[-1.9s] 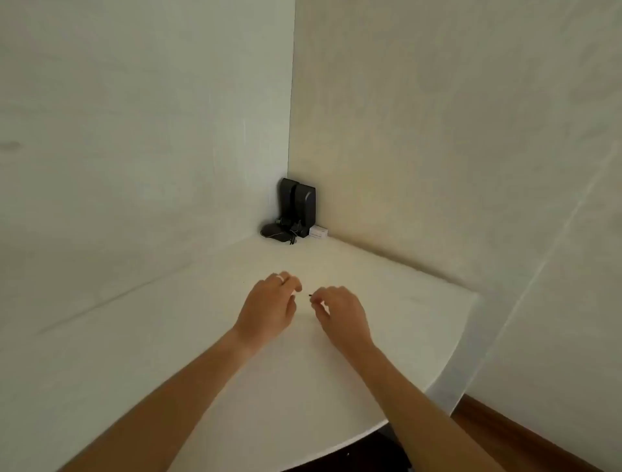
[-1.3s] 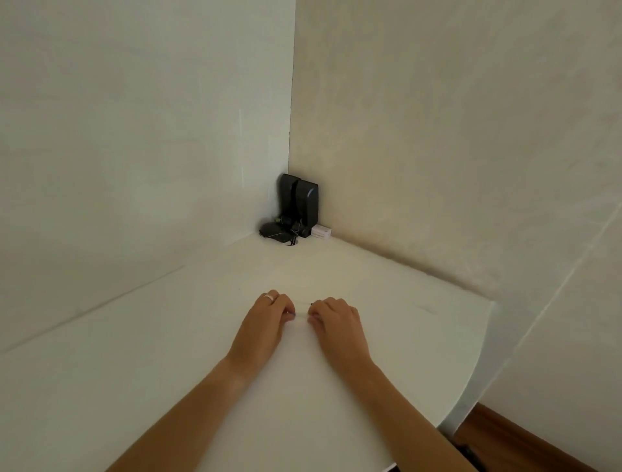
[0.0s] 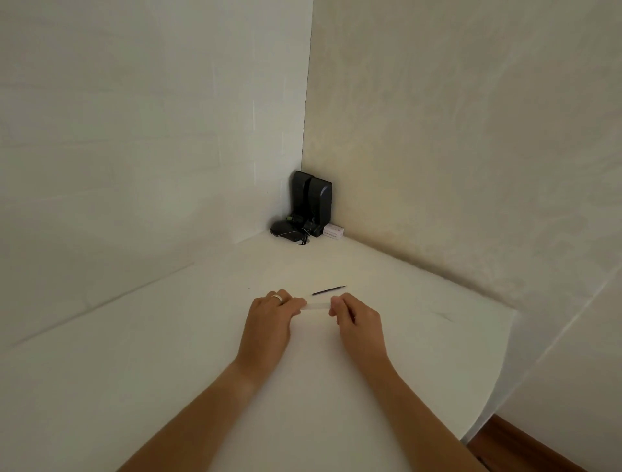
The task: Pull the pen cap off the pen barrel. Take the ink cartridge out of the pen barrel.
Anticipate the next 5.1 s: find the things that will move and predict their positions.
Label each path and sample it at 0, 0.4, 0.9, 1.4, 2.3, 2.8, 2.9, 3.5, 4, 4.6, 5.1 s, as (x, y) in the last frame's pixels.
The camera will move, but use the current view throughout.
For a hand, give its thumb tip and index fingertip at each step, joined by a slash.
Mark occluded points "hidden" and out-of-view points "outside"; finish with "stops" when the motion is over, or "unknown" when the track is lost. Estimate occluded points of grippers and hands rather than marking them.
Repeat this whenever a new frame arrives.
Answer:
clear plastic pen barrel: (311, 307) (313, 311) (309, 312) (310, 311) (307, 310) (302, 308) (305, 309) (298, 308) stops
small blue pen cap: hidden (335, 308) (328, 311) (332, 309) (331, 309) hidden hidden hidden hidden (362, 309) hidden
left hand: (284, 317)/(304, 305) (279, 324)/(302, 318) (292, 316)/(300, 317) (291, 311)/(300, 314) (296, 314)/(298, 312) (286, 308)/(293, 309) (289, 310)/(296, 311) (283, 311)/(289, 312) stops
right hand: (339, 298)/(335, 318) (341, 297)/(338, 319) (336, 300)/(337, 322) (338, 298)/(339, 321) (340, 303)/(335, 319) (352, 319)/(341, 316) (349, 319)/(339, 320) (346, 307)/(343, 308) (364, 310)/(358, 309) (365, 312)/(366, 297) (354, 305)/(353, 296)

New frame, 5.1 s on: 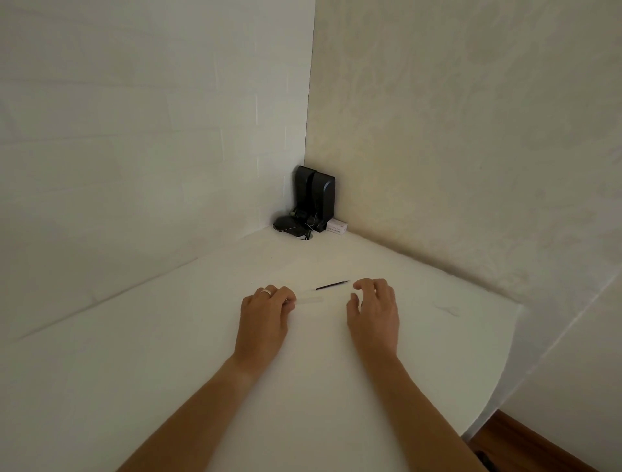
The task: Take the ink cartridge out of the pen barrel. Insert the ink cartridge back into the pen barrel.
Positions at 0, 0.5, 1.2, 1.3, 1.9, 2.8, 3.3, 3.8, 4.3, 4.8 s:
clear plastic pen barrel: (300, 302) (299, 299) (268, 291) (284, 299) (291, 302) (270, 294) (267, 296) (260, 296) (279, 299) (283, 297)
ink cartridge with long dark ink section: (325, 287) (325, 287) (325, 287) (325, 287) (325, 287) (311, 280) (317, 297) (312, 301) (301, 300) (286, 297)
ink cartridge with short dark ink section: hidden hidden (341, 255) (362, 256) (371, 280) stops
left hand: (285, 303)/(292, 304) (278, 299)/(291, 296) (244, 312)/(257, 299) (263, 305)/(275, 302) (275, 307)/(284, 304) (251, 310)/(261, 296) (245, 311)/(257, 297) (239, 309)/(250, 297) (260, 306)/(272, 298) (265, 304)/(276, 299)
right hand: (357, 299)/(356, 290) (327, 304)/(328, 310) (374, 292)/(371, 293) (390, 296)/(387, 297) (391, 307)/(392, 312) (312, 290)/(316, 293) (334, 308)/(327, 304) (335, 316)/(323, 305) (326, 312)/(313, 302) (321, 301)/(317, 300)

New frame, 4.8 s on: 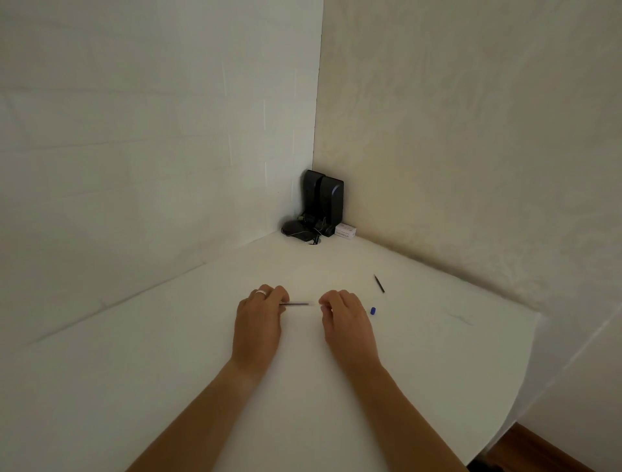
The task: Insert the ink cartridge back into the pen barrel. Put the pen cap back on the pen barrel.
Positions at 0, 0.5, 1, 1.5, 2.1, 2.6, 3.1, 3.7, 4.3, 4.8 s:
clear plastic pen barrel: (291, 304) (299, 305) (300, 303) (303, 307) (299, 307) (301, 308) (303, 309) (304, 307) (302, 306) (307, 312)
small blue pen cap: (372, 310) (372, 310) (372, 310) (372, 310) (349, 308) (329, 306) (327, 306) (324, 304) (322, 304) (328, 312)
ink cartridge with long dark ink section: (294, 304) (292, 306) (293, 304) (297, 308) (294, 308) (297, 308) (298, 310) (299, 308) (297, 307) (302, 313)
left hand: (273, 311)/(284, 305) (282, 309)/(294, 306) (282, 308)/(294, 305) (283, 312)/(296, 308) (283, 311)/(293, 309) (282, 313)/(295, 309) (285, 312)/(298, 308) (282, 311)/(298, 308) (282, 310)/(297, 308) (290, 313)/(303, 311)
right hand: (329, 308)/(325, 307) (330, 301)/(326, 304) (328, 300)/(325, 303) (337, 305)/(334, 304) (372, 322)/(366, 313) (335, 308)/(329, 306) (333, 308)/(327, 306) (330, 306)/(324, 303) (329, 306)/(324, 309) (331, 299)/(335, 322)

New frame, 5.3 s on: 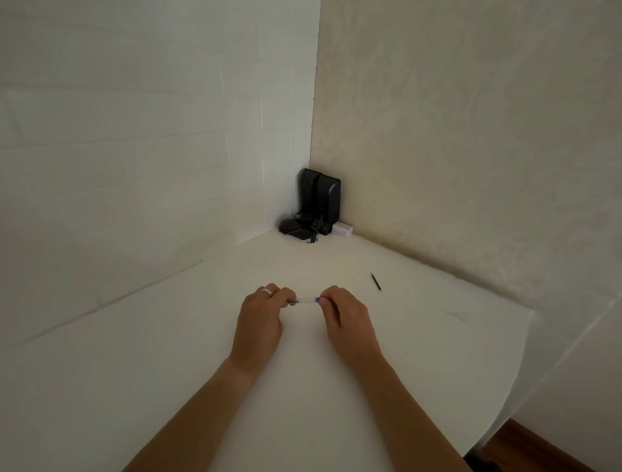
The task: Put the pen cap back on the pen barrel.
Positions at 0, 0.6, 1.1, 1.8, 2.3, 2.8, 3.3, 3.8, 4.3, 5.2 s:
left hand: (264, 317)/(292, 302) (280, 303)/(296, 303) (287, 299)/(296, 305) (287, 301)/(298, 305) (297, 307)/(304, 304) (297, 314)/(301, 307) (294, 310)/(306, 305) (296, 307)/(304, 302) stops
right hand: (326, 298)/(323, 306) (323, 303)/(320, 304) (321, 305)/(321, 308) (321, 310)/(316, 307) (326, 298)/(328, 315) (326, 299)/(329, 317) (327, 298)/(334, 322) (329, 293)/(335, 320) (330, 294)/(332, 313) (335, 292)/(335, 307)

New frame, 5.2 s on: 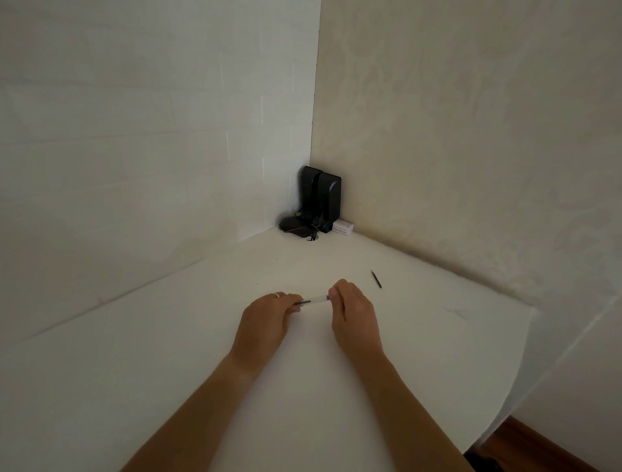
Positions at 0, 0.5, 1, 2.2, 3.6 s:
clear plastic pen barrel: (305, 302) (305, 302) (307, 303) (310, 313) (306, 311)
small blue pen cap: (328, 298) (329, 302) (331, 302) (347, 322) hidden
ink cartridge with short dark ink section: (377, 281) (377, 281) (377, 281) (377, 281) (319, 298)
left hand: (296, 302)/(302, 298) (289, 306)/(299, 297) (294, 310)/(302, 299) (287, 309)/(295, 306) (283, 312)/(291, 307)
right hand: (335, 289)/(336, 304) (337, 296)/(341, 311) (339, 293)/(339, 309) (380, 293)/(384, 283) (344, 298)/(341, 303)

